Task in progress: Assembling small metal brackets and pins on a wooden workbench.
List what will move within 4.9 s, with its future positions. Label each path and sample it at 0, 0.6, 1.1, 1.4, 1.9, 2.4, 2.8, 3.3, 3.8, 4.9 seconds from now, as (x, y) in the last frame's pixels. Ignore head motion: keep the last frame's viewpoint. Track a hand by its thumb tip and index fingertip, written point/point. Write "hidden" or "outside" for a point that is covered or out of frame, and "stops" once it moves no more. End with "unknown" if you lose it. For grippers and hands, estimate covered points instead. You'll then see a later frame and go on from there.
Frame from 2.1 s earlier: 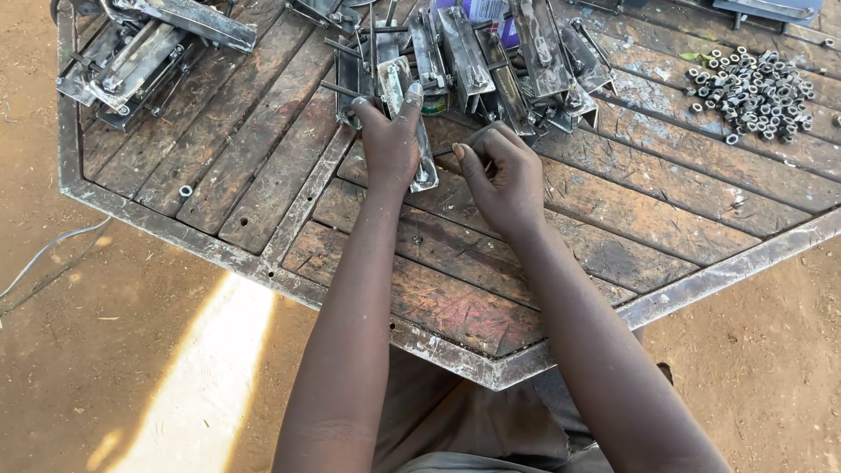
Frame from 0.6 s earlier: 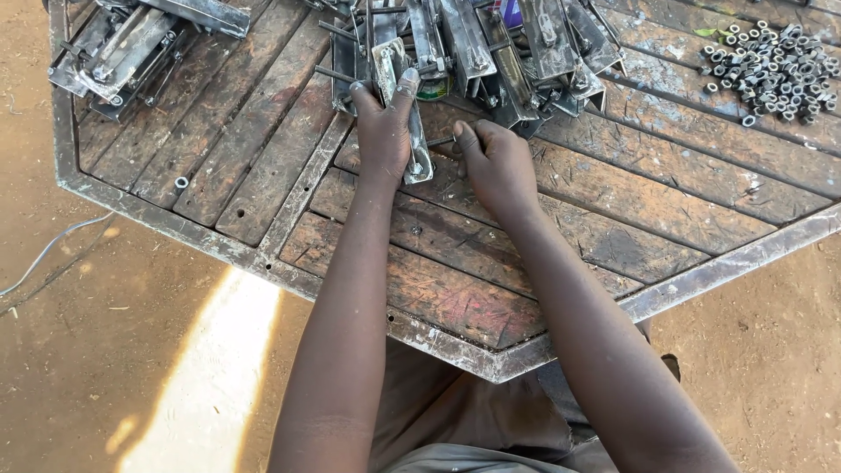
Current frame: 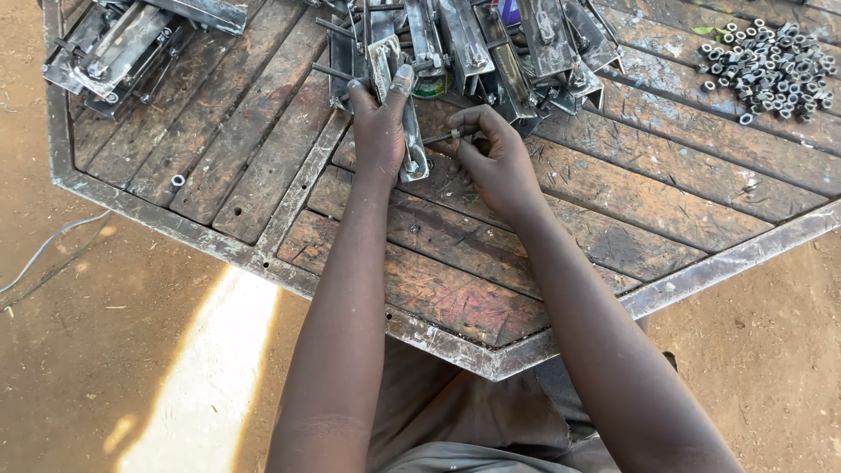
small steel hex nut: (455, 134) (454, 133) (461, 133) (431, 151) (430, 149) (432, 148) (432, 149) (433, 150) (434, 153) (440, 151)
left hand: (403, 73)/(386, 74) (399, 73)/(367, 68) (395, 73)/(367, 67) (368, 74)/(383, 87) (370, 70)/(357, 76) (366, 68)/(344, 84) (366, 69)/(350, 77) (365, 70)/(362, 72) (367, 70)/(353, 77) (361, 73)/(390, 74)
right hand: (454, 140)/(448, 128) (457, 113)/(453, 135) (472, 139)/(460, 131) (463, 142)/(448, 143) (460, 168)/(436, 160) (461, 165)/(445, 170) (464, 165)/(446, 166) (462, 171)/(432, 136) (460, 166)/(435, 151) (445, 153)/(431, 136)

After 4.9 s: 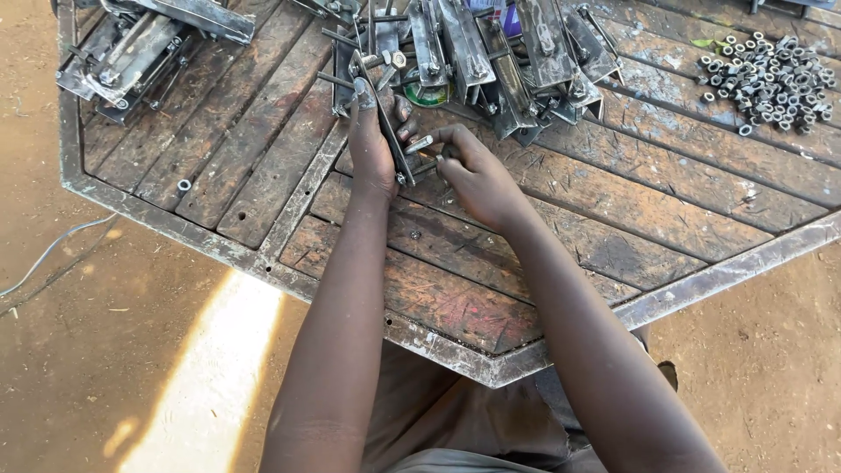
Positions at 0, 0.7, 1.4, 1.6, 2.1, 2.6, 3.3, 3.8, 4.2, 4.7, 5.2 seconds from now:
steel latch bracket with protruding threaded pins: (385, 118) (389, 117) (378, 115) (381, 115) (384, 115) (382, 115) (404, 120) stops
left hand: (362, 84)/(391, 85) (367, 82)/(397, 90) (359, 82)/(391, 96) (358, 79)/(393, 99) (358, 75)/(391, 101) (358, 83)/(389, 106) (389, 88)/(383, 75) (394, 89)/(380, 74) (387, 91)/(367, 88) (393, 89)/(385, 71) (391, 85)/(387, 69)
right hand: (444, 162)/(430, 145) (448, 168)/(433, 158) (446, 160)/(423, 153) (441, 139)/(424, 140) (441, 143)/(425, 147) (446, 165)/(427, 147) (422, 43)/(440, 97) (416, 61)/(447, 86) (416, 88)/(435, 84) (432, 88)/(415, 68) (409, 89)/(413, 68)

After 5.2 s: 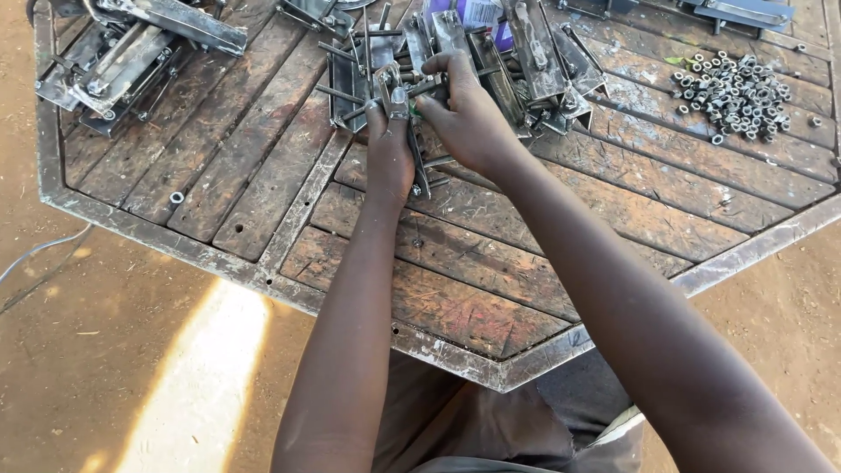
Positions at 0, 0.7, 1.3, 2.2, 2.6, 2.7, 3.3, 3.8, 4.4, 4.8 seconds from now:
left hand: (399, 95)/(391, 80) (398, 95)/(388, 84) (403, 91)/(385, 82) (399, 91)/(396, 88) (405, 93)/(407, 86) (409, 103)/(416, 103) (407, 95)/(421, 103) (411, 99)/(419, 111) stops
right hand: (420, 99)/(423, 78) (433, 65)/(438, 83) (436, 70)/(439, 82) (677, 18)/(666, 15) (710, 48)/(713, 46) (697, 7)/(694, 7) (466, 24)/(423, 28) (470, 39)/(424, 54) (434, 73)/(448, 81) (435, 65)/(455, 90)

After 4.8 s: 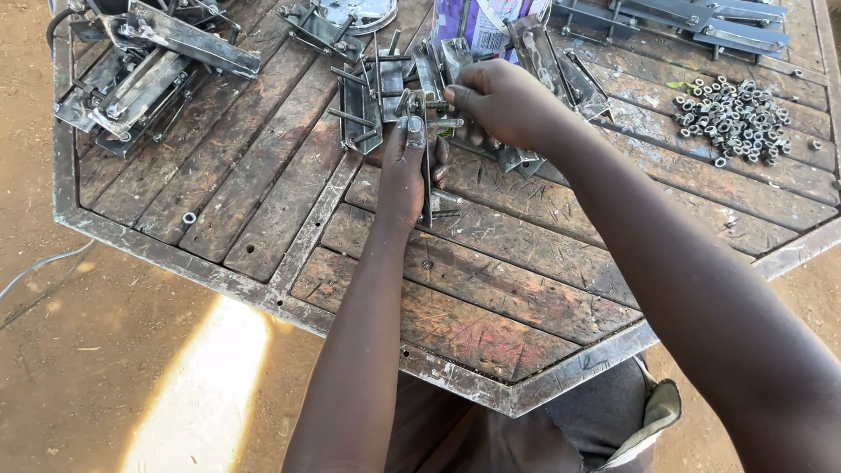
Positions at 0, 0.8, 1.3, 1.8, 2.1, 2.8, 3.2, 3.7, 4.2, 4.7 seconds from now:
right hand: (445, 94)/(464, 118) (449, 95)/(460, 111) (452, 111)/(454, 102) (446, 105)/(455, 97) (451, 111)/(456, 95) (447, 112)/(455, 97) (449, 112)/(452, 97) (453, 81)/(459, 91) (449, 113)/(456, 92) (451, 109)/(457, 95)

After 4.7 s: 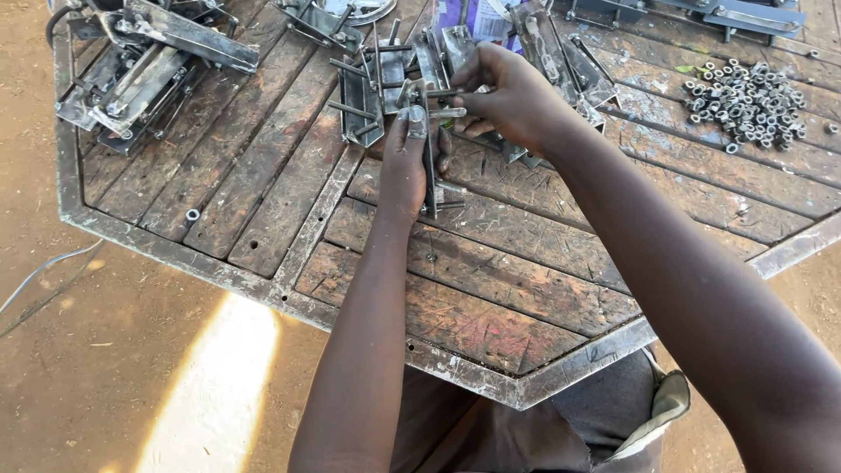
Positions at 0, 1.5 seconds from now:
right hand: (453, 101)/(459, 86) (725, 97)/(738, 87)

